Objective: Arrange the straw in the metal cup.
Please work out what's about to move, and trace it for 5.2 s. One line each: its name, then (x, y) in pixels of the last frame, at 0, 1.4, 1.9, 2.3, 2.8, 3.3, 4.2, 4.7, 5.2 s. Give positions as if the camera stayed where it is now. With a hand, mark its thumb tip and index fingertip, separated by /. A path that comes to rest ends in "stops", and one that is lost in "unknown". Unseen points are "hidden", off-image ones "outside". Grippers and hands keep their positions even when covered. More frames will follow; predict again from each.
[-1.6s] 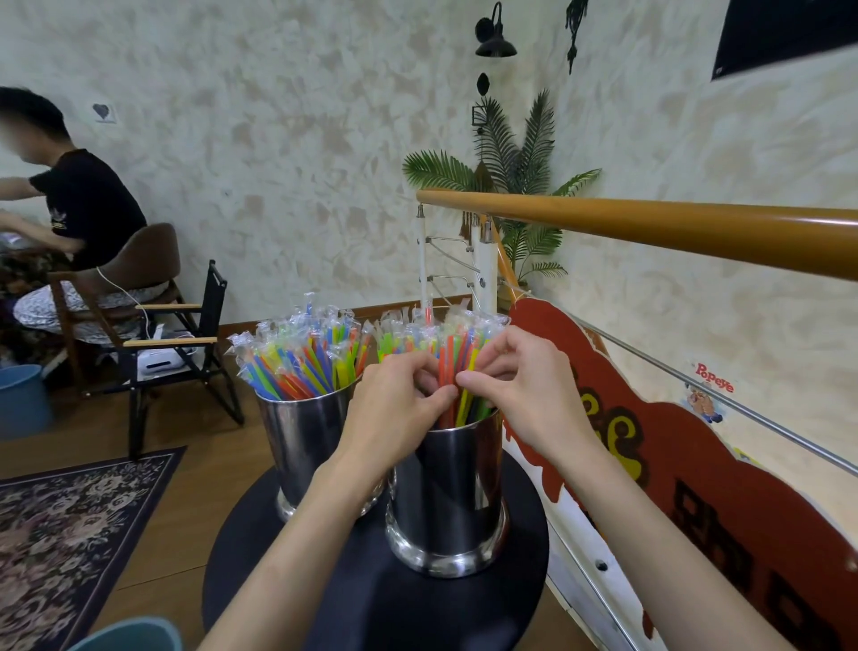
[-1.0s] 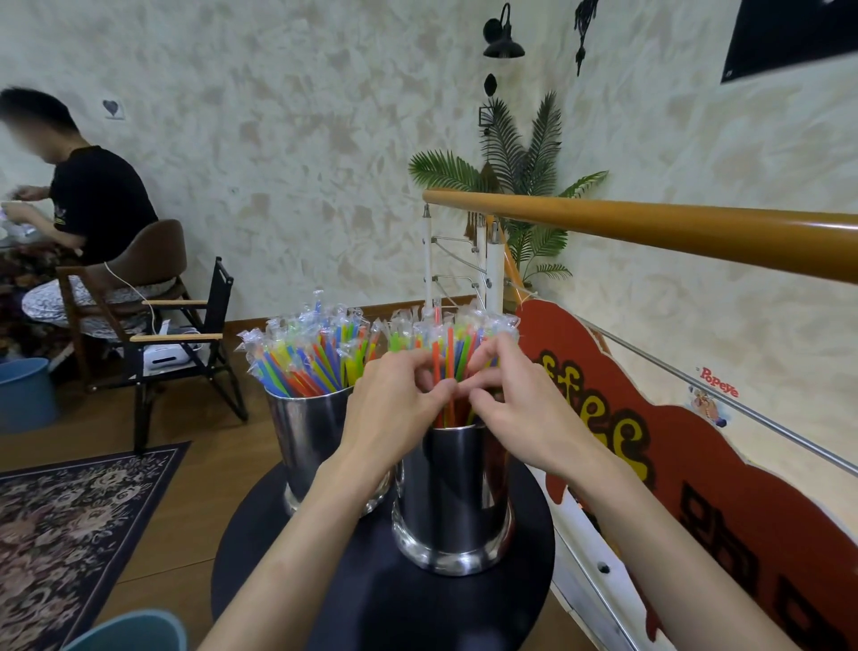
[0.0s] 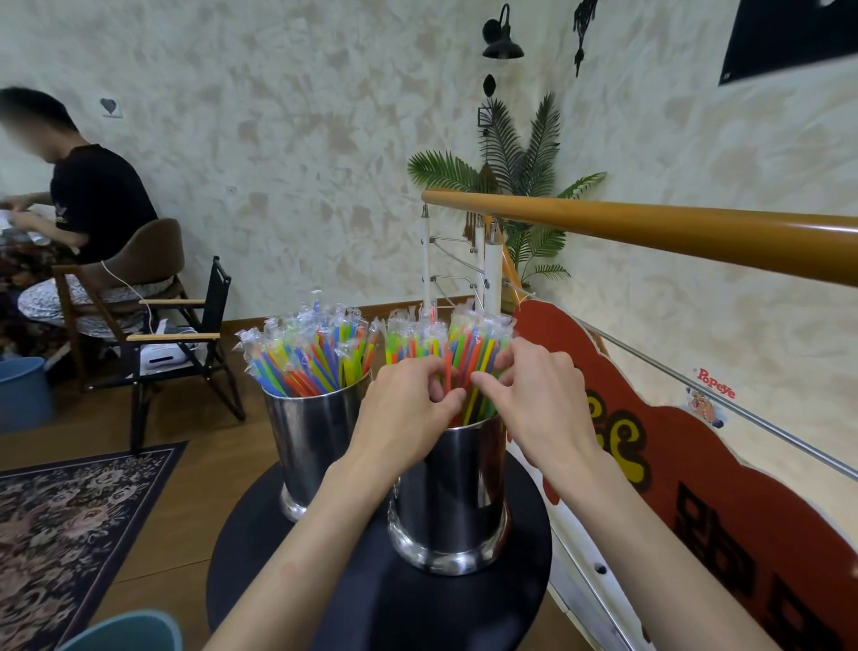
bunch of red and yellow wrapped straws: hidden (463, 366) (450, 371) (446, 357) (449, 336) (492, 295) (529, 273) (458, 356) hidden
left hand: (466, 384)/(460, 385) (473, 386)/(459, 377) (464, 382)/(459, 366) (457, 353)/(462, 342) (453, 321)/(449, 306) (423, 350)/(434, 341) (407, 392)/(426, 370) (397, 338)/(414, 323) (436, 366)/(412, 308)
right hand: (469, 366)/(496, 363) (466, 353)/(473, 347) (455, 352)/(463, 357) (468, 366)/(466, 361) (485, 371)/(434, 364) (485, 319)/(464, 292) (496, 269)/(496, 299) (434, 361)/(465, 387) (434, 394)/(451, 394)

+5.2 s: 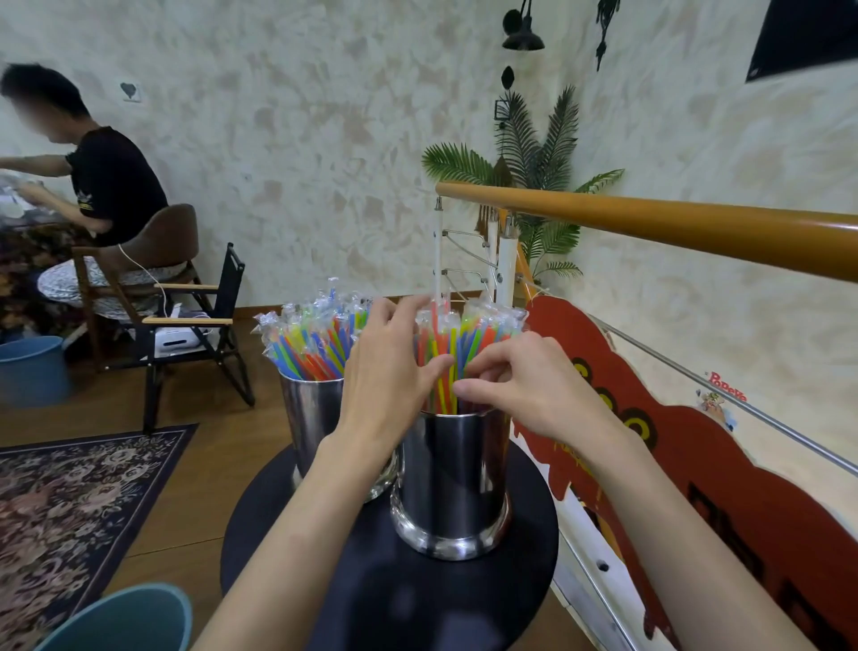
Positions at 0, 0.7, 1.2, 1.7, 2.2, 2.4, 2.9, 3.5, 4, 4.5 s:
left hand: (451, 356)/(429, 297) (480, 360)/(466, 352) (480, 356)/(462, 349) (463, 353)/(453, 353) (459, 342)/(449, 341) (456, 354)/(469, 352) (479, 355)/(470, 353) (474, 359)/(462, 358) (471, 359)/(474, 349) (478, 367)/(476, 347)
right hand: (449, 382)/(465, 384) (480, 345)/(489, 350) (482, 349)/(485, 351) (499, 351)/(503, 352) (489, 358)/(497, 357) (479, 360)/(484, 359) (490, 367)/(478, 359) (484, 349)/(498, 346) (476, 351)/(483, 357) (486, 359)/(474, 355)

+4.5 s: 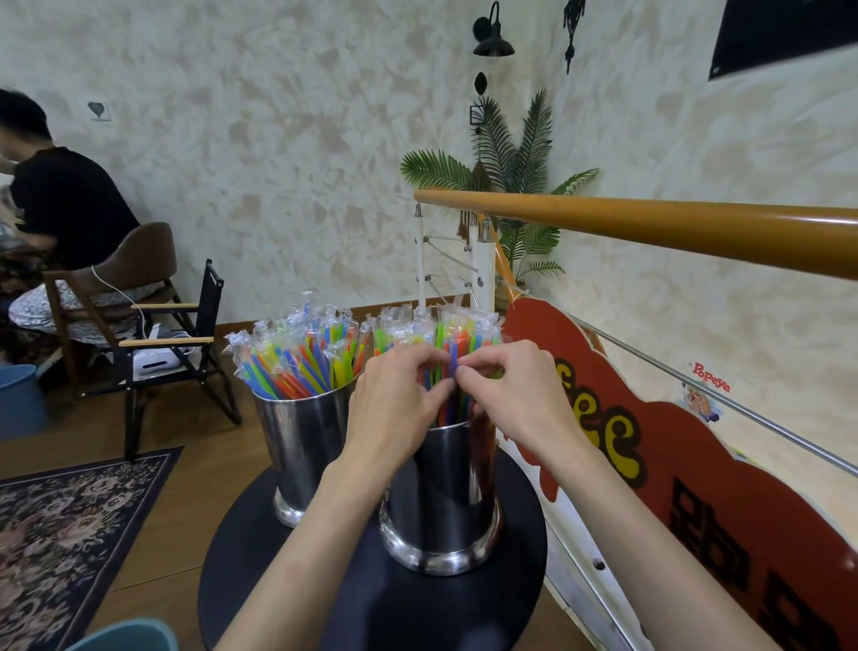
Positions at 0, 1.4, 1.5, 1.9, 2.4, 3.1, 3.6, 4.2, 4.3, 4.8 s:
bunch of blue, green and red wrapped straws: hidden (445, 365) (444, 363) (446, 360) (443, 360) (428, 329) (421, 326) (447, 321) (455, 309) (478, 281)
left hand: (455, 376)/(452, 356) (441, 365)/(440, 356) (444, 359)/(439, 355) (448, 343)/(445, 339) (450, 346)/(446, 338) (429, 295)/(425, 281) (421, 288)/(415, 275) (398, 341)/(409, 325) (412, 376)/(420, 352) (423, 407)/(426, 371)
right hand: (462, 367)/(450, 364) (446, 359)/(454, 360) (447, 354)/(456, 356) (447, 340)/(453, 335) (462, 345)/(447, 338) (469, 365)/(420, 354) (449, 358)/(409, 346) (457, 341)/(432, 329) (464, 328)/(444, 315) (446, 296)/(443, 273)

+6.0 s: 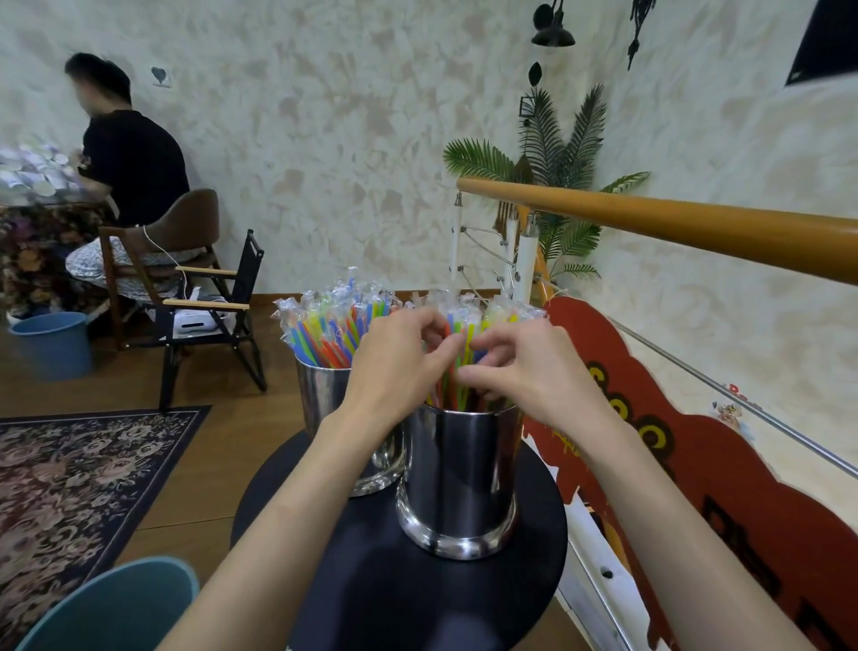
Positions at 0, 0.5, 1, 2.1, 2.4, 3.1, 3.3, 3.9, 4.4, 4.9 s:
left hand: (463, 332)/(451, 341) (455, 361)/(436, 351) (494, 350)/(477, 345) (499, 354)/(490, 355) (491, 352)/(483, 359) (512, 363)/(494, 354) (499, 358)/(486, 360) (484, 355)/(478, 358) stops
right hand: (453, 373)/(468, 358) (504, 369)/(546, 359) (501, 375)/(522, 376) (503, 368)/(535, 358) (505, 369)/(527, 362) (501, 373)/(519, 363) (500, 374)/(516, 364) (507, 362)/(509, 358) (495, 347)/(502, 337) (493, 342)/(502, 333)

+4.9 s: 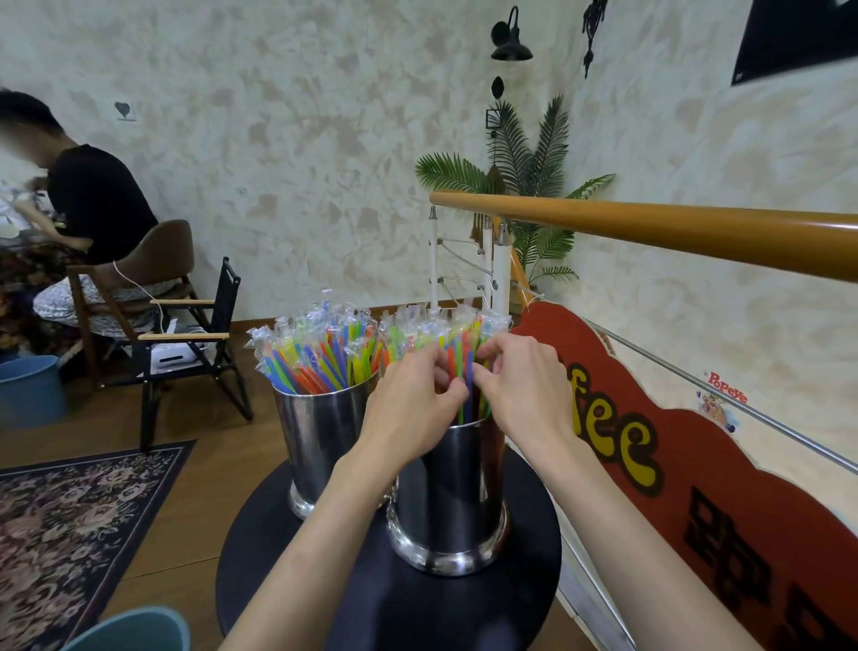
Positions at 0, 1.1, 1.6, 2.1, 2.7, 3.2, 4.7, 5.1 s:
bunch of red and green wrapped straws: hidden hidden (466, 348) (448, 351) (441, 322) (450, 325) (475, 238) (446, 322)
left hand: (464, 374)/(458, 376) (448, 375)/(443, 365) (447, 337)/(438, 329) (457, 321)/(456, 315) (438, 286)/(443, 273) (433, 285)/(433, 273) (409, 388)/(430, 355) (402, 349)/(421, 335)
right hand: (470, 354)/(479, 345) (458, 353)/(462, 348) (486, 307)/(486, 306) (455, 323)/(467, 318) (473, 345)/(447, 349) (478, 338)/(438, 332) (448, 248)/(465, 284) (418, 335)/(446, 354)

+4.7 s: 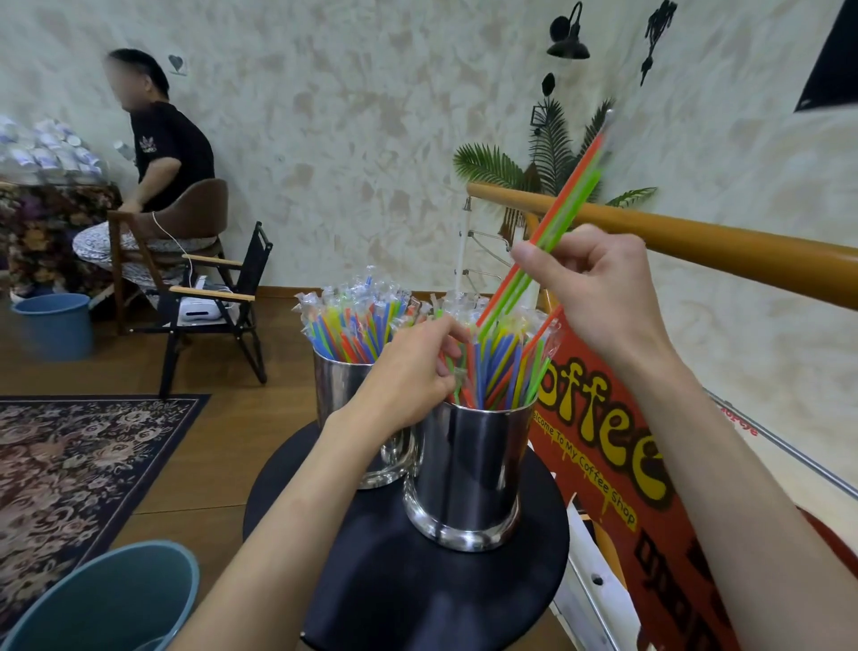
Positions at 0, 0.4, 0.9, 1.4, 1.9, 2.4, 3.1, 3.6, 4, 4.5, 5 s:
bunch of red and green wrapped straws: (543, 235) (494, 312) (466, 346) hidden hidden hidden hidden hidden hidden hidden hidden
left hand: (447, 371)/(471, 342) (446, 333)/(465, 322) (477, 317)/(468, 320) (492, 368)/(444, 386) (505, 403)/(463, 389) (521, 371)/(488, 374) (502, 349)/(483, 346) (500, 315)/(493, 321) (482, 331)/(465, 322) (494, 351)/(492, 342) (518, 358)/(507, 349)
right hand: (514, 241)/(526, 278) (466, 321)/(490, 343) (459, 362)/(471, 334) (566, 332)/(564, 320) (523, 378)/(530, 354) (524, 383)/(537, 371) (517, 374)/(526, 373) (518, 373)/(526, 376) (521, 374)/(539, 372) (542, 390)/(530, 385) (529, 389)/(531, 395)

